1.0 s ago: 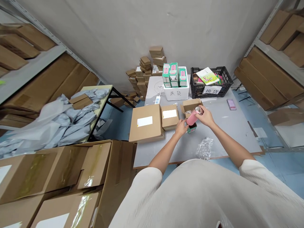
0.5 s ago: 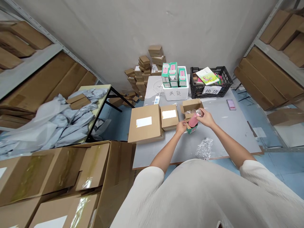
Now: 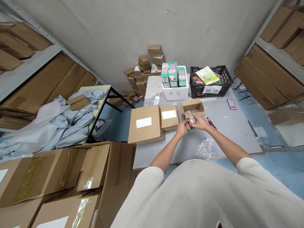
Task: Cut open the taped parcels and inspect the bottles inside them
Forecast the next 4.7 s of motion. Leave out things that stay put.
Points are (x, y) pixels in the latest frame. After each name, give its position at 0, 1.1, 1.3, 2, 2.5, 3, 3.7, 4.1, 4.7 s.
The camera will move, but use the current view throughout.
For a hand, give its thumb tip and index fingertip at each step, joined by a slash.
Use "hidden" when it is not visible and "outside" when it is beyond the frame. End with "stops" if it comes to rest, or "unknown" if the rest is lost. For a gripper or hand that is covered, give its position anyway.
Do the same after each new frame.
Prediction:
green and white bottle carton: (191, 129) (191, 128) (191, 128) (192, 127) (192, 127) (192, 127) (192, 127) (192, 127) (191, 118)
right hand: (192, 124)/(190, 116) (195, 122)/(193, 118) (195, 124)/(193, 121) (195, 126)/(194, 122) (197, 124)/(194, 121) (195, 127)/(194, 122) (194, 129)/(193, 123) (193, 130)/(192, 125) (193, 115)/(194, 109)

